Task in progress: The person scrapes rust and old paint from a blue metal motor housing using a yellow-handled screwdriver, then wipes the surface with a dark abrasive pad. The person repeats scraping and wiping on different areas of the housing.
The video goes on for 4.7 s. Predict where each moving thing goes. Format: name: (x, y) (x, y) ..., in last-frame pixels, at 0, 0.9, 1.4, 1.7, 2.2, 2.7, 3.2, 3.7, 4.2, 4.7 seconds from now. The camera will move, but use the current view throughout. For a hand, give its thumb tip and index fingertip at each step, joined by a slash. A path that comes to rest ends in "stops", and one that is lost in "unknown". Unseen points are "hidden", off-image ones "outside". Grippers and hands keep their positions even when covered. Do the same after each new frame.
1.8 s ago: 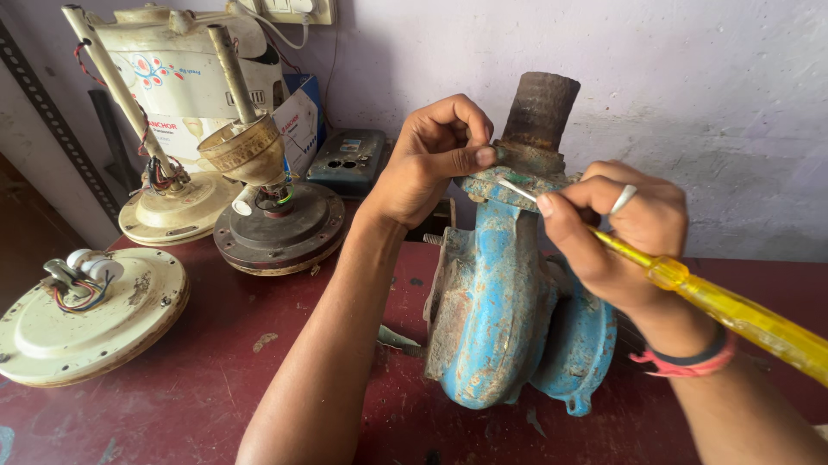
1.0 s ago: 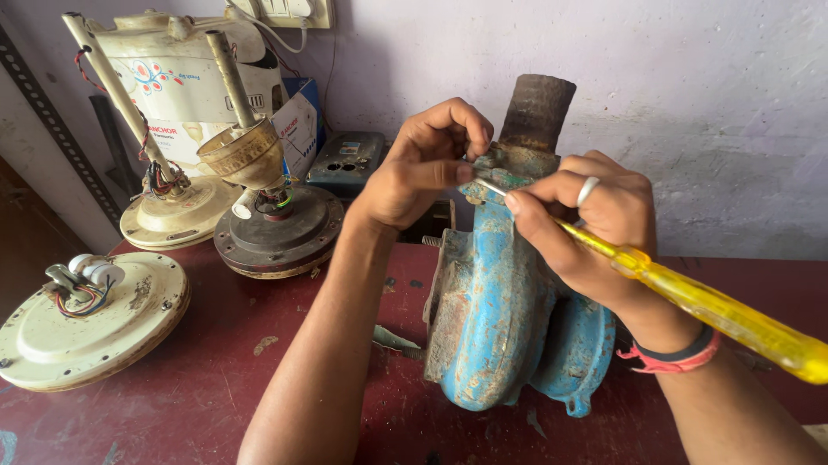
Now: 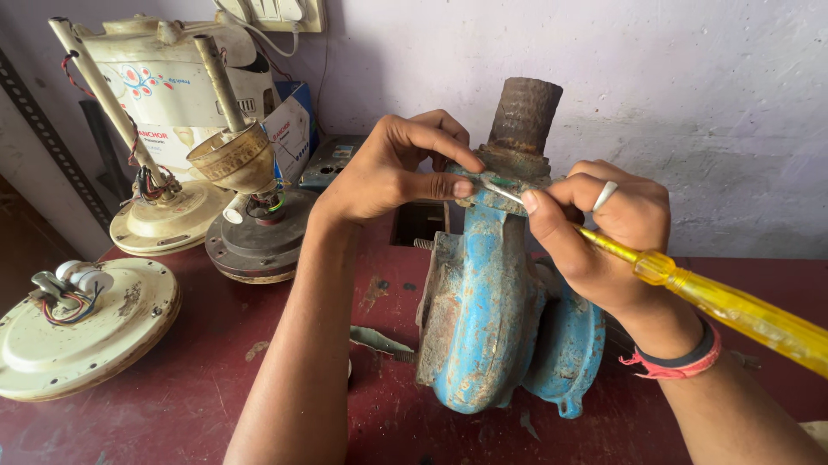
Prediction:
yellow-handled screwdriver: (655, 267) (691, 233) (693, 188) (694, 182) (690, 183) (681, 188) (714, 192) (717, 185) (732, 190) (702, 236)
left hand: (470, 194)/(480, 168) (472, 183)/(490, 156) (484, 198)/(501, 174) (487, 199)/(498, 173) (506, 204)/(514, 177) (498, 187)/(507, 174) (462, 138)/(475, 141) (431, 221)/(448, 202) (464, 176)/(479, 134) (484, 213)/(501, 164)
right hand: (535, 196)/(552, 216) (558, 206)/(556, 191) (568, 190)/(563, 182) (572, 194)/(567, 187) (568, 196)/(562, 186) (554, 197)/(546, 183) (577, 193)/(571, 188) (583, 201)/(596, 183) (609, 192)/(605, 179) (572, 219)/(578, 212)

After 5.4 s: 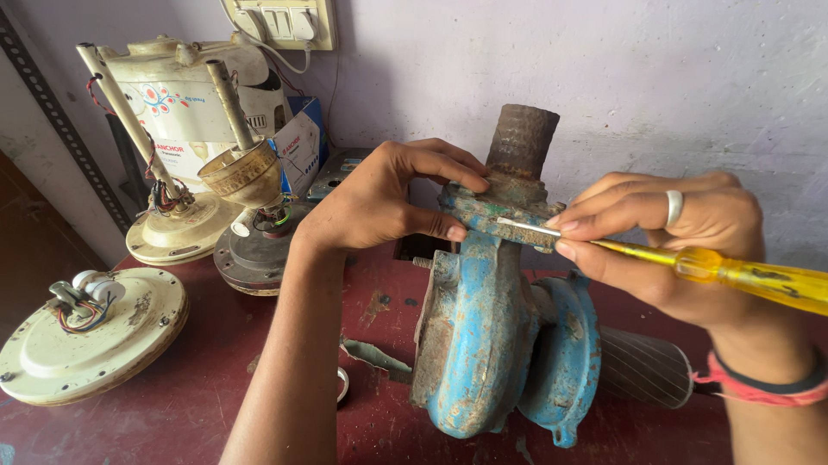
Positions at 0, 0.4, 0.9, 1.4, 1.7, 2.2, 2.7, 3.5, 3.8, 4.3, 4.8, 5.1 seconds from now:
yellow-handled screwdriver: (699, 265) (680, 266) (658, 276) (684, 289) (687, 279) (677, 248) (688, 255) (700, 243) (688, 275) (718, 246) (699, 254) (721, 240)
right hand: (553, 243)/(560, 238) (537, 237)/(540, 231) (552, 246)/(562, 244) (539, 247)/(546, 242) (537, 242)/(541, 239) (562, 240)/(566, 230) (564, 237)/(572, 229) (572, 229)/(580, 228) (562, 238)/(577, 235) (585, 231)/(596, 231) (578, 233)/(589, 235) (592, 231)/(603, 232)

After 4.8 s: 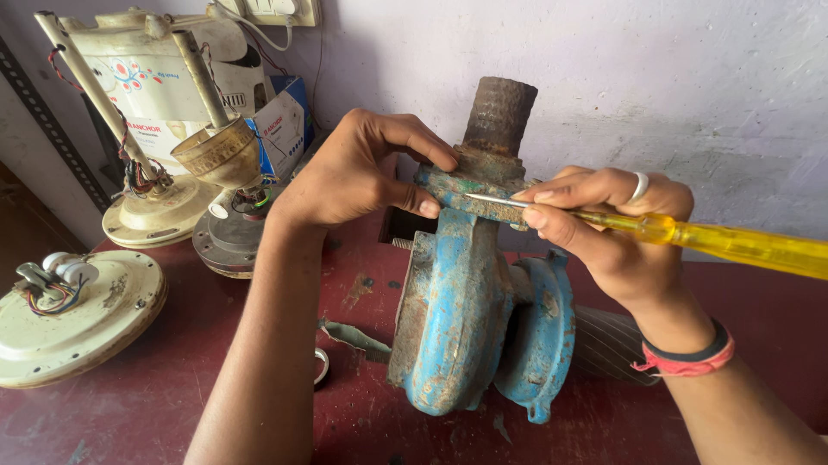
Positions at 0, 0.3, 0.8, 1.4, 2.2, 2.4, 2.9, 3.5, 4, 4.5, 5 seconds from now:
yellow-handled screwdriver: (656, 229) (676, 214) (638, 229) (599, 246) (564, 273) (597, 278) (716, 229) (625, 239) (599, 267) (635, 263) (702, 379)
rusty blue motor housing: (468, 284) (469, 285) (466, 284) (463, 285) (459, 286) (460, 289) (459, 295) (469, 289) (473, 304) (473, 299) (463, 332)
left hand: (438, 218)/(453, 168) (438, 219)/(453, 169) (436, 217)/(450, 166) (434, 219)/(448, 169) (436, 220)/(448, 170) (435, 221)/(449, 170) (436, 224)/(440, 180) (444, 219)/(459, 163) (458, 177)/(458, 174) (443, 164)/(467, 137) (448, 172)/(488, 166)
right hand: (543, 209)/(553, 211) (556, 208)/(566, 208) (523, 205)/(532, 205) (498, 213)/(502, 207) (475, 233)/(482, 228) (476, 220)/(484, 217) (590, 165)/(590, 165) (547, 177)/(523, 174) (520, 233)/(521, 191) (523, 223)/(521, 196) (547, 294)/(540, 269)

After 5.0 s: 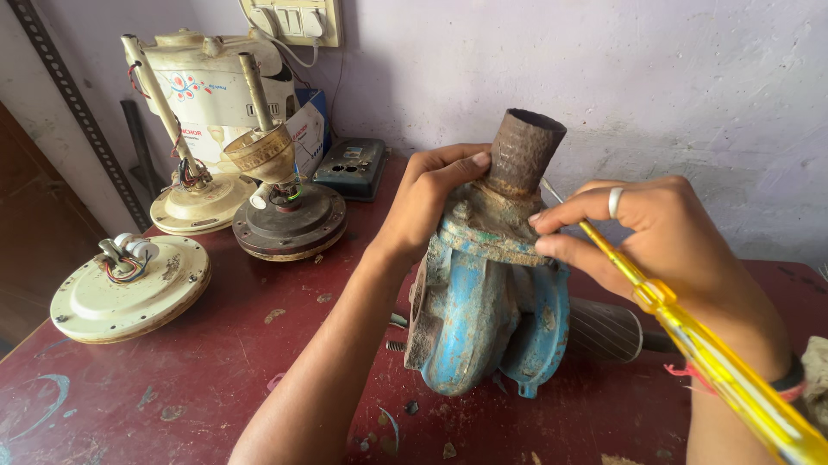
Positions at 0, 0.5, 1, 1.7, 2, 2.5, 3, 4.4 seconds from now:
yellow-handled screwdriver: (653, 296) (733, 296) (708, 308) (713, 288) (690, 306) (678, 306) (707, 292) (697, 318)
rusty blue motor housing: (485, 278) (490, 284) (504, 293) (497, 295) stops
left hand: (478, 158)/(505, 157) (494, 154)/(514, 144) (424, 204)/(444, 209) (412, 213)/(429, 215) (403, 209)/(414, 210) (399, 204)/(412, 208) (399, 201)/(413, 204) (406, 202)/(420, 208)
right hand: (550, 245)/(545, 228) (578, 255)/(572, 238) (572, 273)/(561, 262) (570, 253)/(555, 258) (555, 264)/(545, 268) (558, 257)/(552, 262) (548, 262)/(548, 274) (555, 261)/(548, 267)

